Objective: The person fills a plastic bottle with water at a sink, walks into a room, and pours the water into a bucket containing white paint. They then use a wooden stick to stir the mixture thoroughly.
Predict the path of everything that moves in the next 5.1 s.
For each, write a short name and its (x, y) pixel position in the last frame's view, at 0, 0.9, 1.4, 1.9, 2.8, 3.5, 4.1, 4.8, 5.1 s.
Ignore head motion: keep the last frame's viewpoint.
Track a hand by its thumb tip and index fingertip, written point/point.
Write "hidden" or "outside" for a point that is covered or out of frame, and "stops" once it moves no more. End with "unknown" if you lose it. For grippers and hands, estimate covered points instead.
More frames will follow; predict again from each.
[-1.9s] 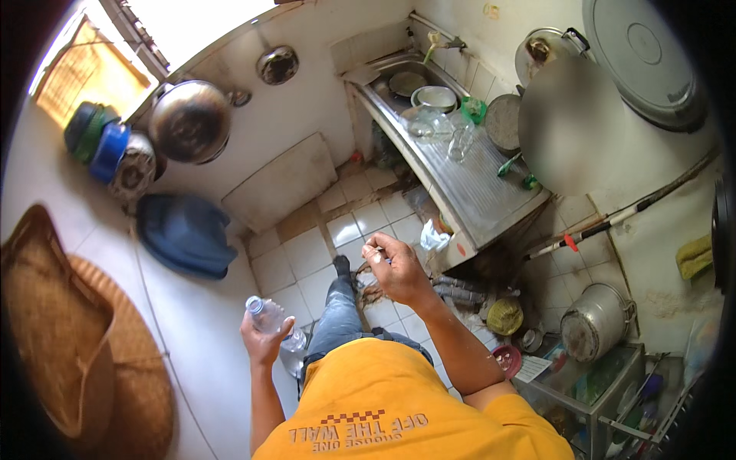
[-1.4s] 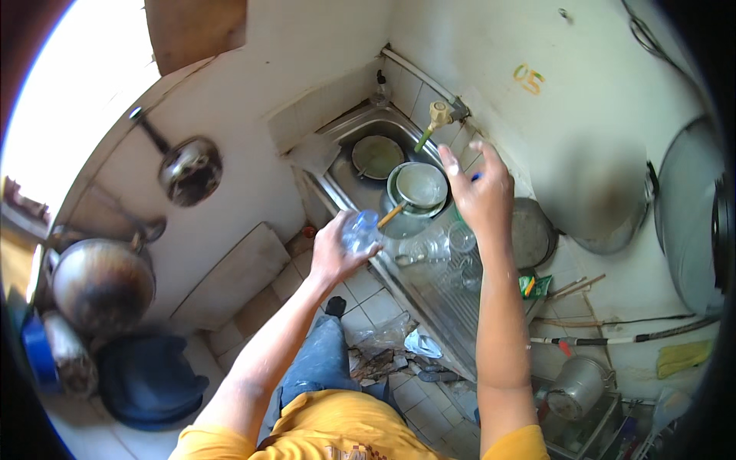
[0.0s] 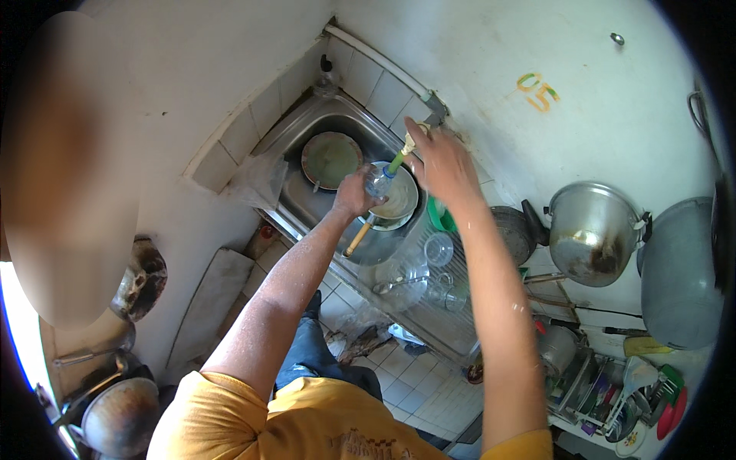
clear plastic water bottle: (378, 184) (363, 182) (369, 181) (375, 183) (381, 182) (381, 179) (343, 186) (510, 327) (539, 408)
cream tap knob: (414, 136) (411, 130) (411, 130) (411, 135) (415, 139) (416, 136) (392, 121) hidden hidden
left hand: (385, 200)/(373, 170) (378, 196)/(365, 163) (380, 197)/(369, 166) (385, 201)/(376, 169) (387, 201)/(379, 167) (388, 197)/(380, 166) (360, 203)/(344, 176) (510, 339)/(517, 305) (536, 413)/(553, 398)
right hand: (413, 159)/(411, 126) (389, 369)/(395, 365) (492, 243)/(496, 224) (429, 144)/(420, 122) (431, 129)/(422, 128) (419, 143)/(431, 136) (450, 323)/(460, 317) (424, 443)/(423, 441) outside

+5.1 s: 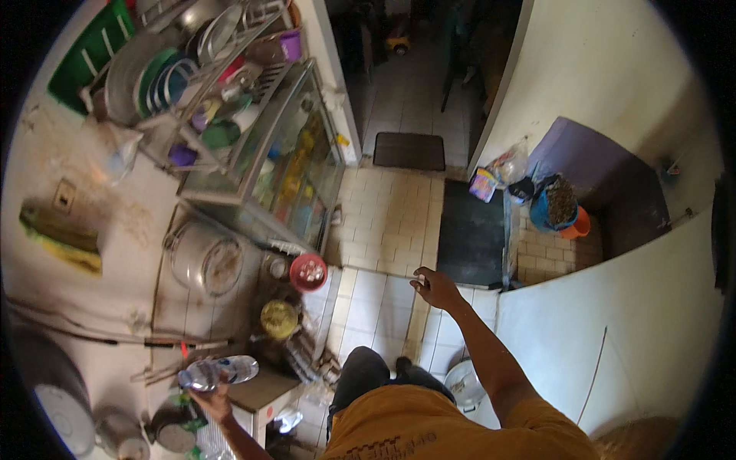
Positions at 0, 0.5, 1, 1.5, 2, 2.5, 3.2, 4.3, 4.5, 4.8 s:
clear plastic water bottle: (216, 373) (376, 163) (410, 54) (387, 23) outside outside outside (565, 12) (574, 18) (591, 28)
left hand: (220, 379)/(194, 367) (393, 172)/(380, 155) (421, 59)/(413, 53) (394, 25)/(387, 22) (422, 1)/outside outside outside (564, 11)/(568, 13) (572, 17)/(576, 20) (590, 28)/(593, 30)
right hand: (412, 286)/(418, 277) (493, 277)/(499, 285) (461, 156)/(466, 166) (464, 67)/(470, 74) (445, 76)/(447, 83) (464, 21)/(467, 26) (494, 27)/(493, 32) (537, 41)/(533, 42) (559, 51)/(555, 53) (576, 61)/(571, 61)

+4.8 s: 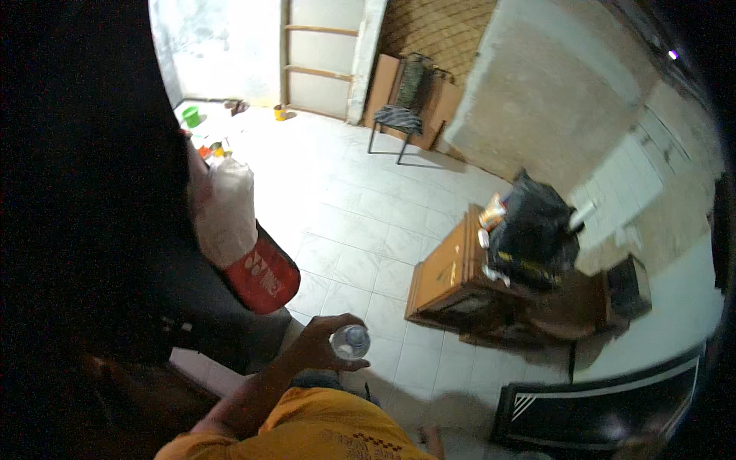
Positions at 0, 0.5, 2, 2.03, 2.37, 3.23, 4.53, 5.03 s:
clear plastic water bottle: (351, 342) (348, 172) (219, 80) (217, 80) (206, 82) (206, 119) (204, 135) (204, 135)
left hand: (366, 365)/(364, 328) (369, 173)/(354, 155) (227, 71)/(217, 73) (224, 72)/(215, 74) (211, 76)/(205, 76) (215, 127)/(210, 138) (192, 160)/(189, 164) (187, 156)/(188, 158)
right hand: (428, 418)/(417, 424) (420, 308)/(420, 313) (279, 74)/(283, 77) (274, 73)/(278, 76) (223, 78)/(224, 79) (206, 117)/(206, 115) (203, 133)/(205, 130) (222, 141)/(222, 141)

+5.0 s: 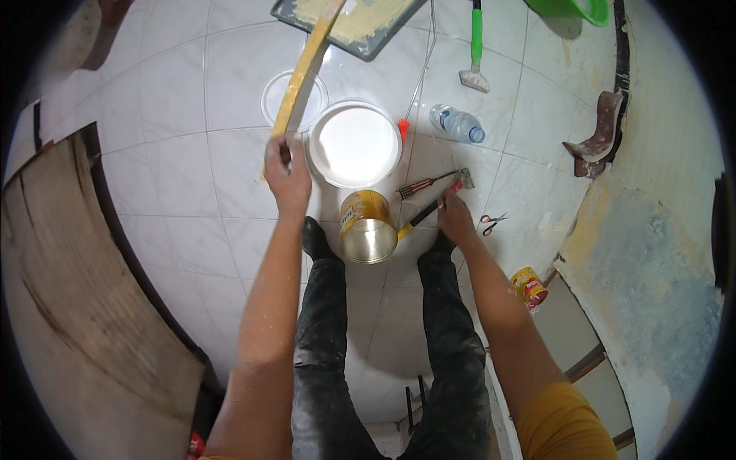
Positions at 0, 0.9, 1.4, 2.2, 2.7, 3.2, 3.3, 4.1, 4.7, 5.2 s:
orange and white paint bucket: (354, 145) (346, 157) (342, 189) (340, 190) (327, 282) (354, 332) (357, 325) (364, 306) stops
left hand: (298, 138)/(297, 139) (305, 132)/(302, 131) (301, 209)/(302, 207) (318, 156)/(308, 162) (276, 280)/(274, 283) (315, 334)/(315, 339) (323, 325)/(321, 330) (331, 295)/(327, 304) (332, 281)/(327, 295) (332, 281)/(328, 295)
right hand: (441, 196)/(443, 190) (354, 196)/(364, 186) (375, 215)/(382, 197) (375, 199)/(374, 205) (381, 277)/(379, 283) (388, 328)/(393, 330) (391, 317)/(396, 321) (395, 284)/(400, 295) (395, 272)/(394, 282) (395, 273)/(393, 280)

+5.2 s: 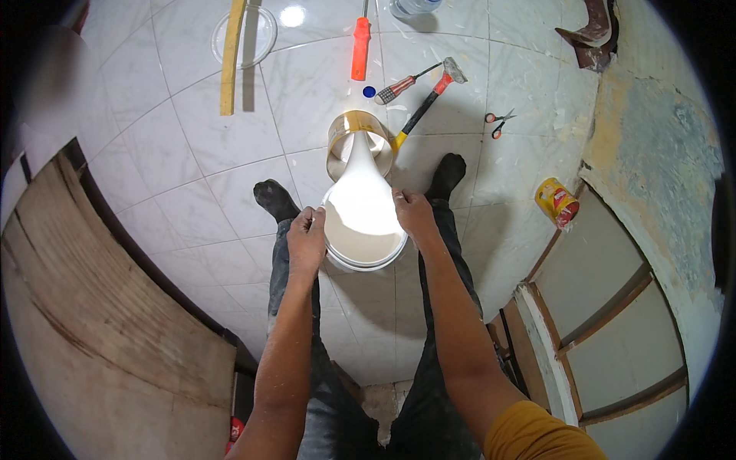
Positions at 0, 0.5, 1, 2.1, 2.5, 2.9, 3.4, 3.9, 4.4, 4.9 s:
orange and white paint bucket: (363, 229) (361, 232) (362, 235) (369, 265) (367, 256) (365, 255) (364, 253) (363, 253) (362, 254) (326, 217)
left hand: (319, 209)/(319, 228) (317, 211)/(316, 231) (319, 223)/(315, 243) (323, 277)/(324, 289) (322, 276)/(323, 284) (321, 280)/(322, 285) (315, 283)/(320, 287) (313, 285)/(318, 287) (310, 289)/(314, 293) (241, 262)/(260, 259)
right hand: (395, 190)/(395, 201) (393, 192)/(396, 205) (397, 204)/(401, 215) (420, 250)/(429, 267) (415, 251)/(421, 265) (411, 256)/(421, 268) (412, 260)/(423, 274) (411, 263)/(422, 274) (411, 270)/(421, 277) (404, 221)/(419, 239)

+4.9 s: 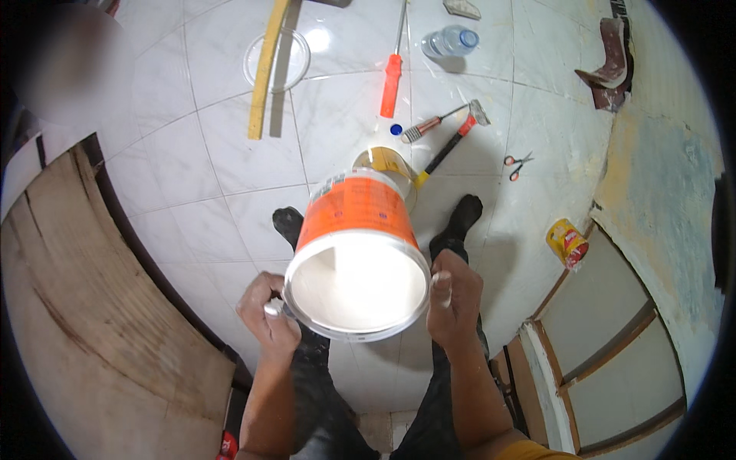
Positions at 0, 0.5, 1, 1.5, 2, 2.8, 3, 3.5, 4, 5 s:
clear plastic water bottle: (450, 43) (450, 43) (450, 43) (450, 43) (450, 43) (498, 172) (479, 250) (414, 256) (409, 245) (409, 249)
orange and white paint bucket: (357, 259) (319, 115) (328, 115) stops
left hand: (269, 295)/(283, 291) (265, 116)/(271, 133) (284, 108)/(285, 129) (258, 142)/(259, 144) (360, 292)/(360, 285) (384, 308)/(371, 294) (357, 302)/(346, 291) (282, 228)/(252, 201) (279, 192)/(230, 173) unknown
right hand: (433, 269)/(442, 283) (361, 60)/(376, 90) (377, 70)/(381, 99) (414, 101)/(418, 120) (430, 75)/(476, 66) (466, 165)/(513, 153) (453, 241)/(501, 231) (401, 264)/(423, 239) (399, 244)/(419, 219) (399, 242)/(418, 220)

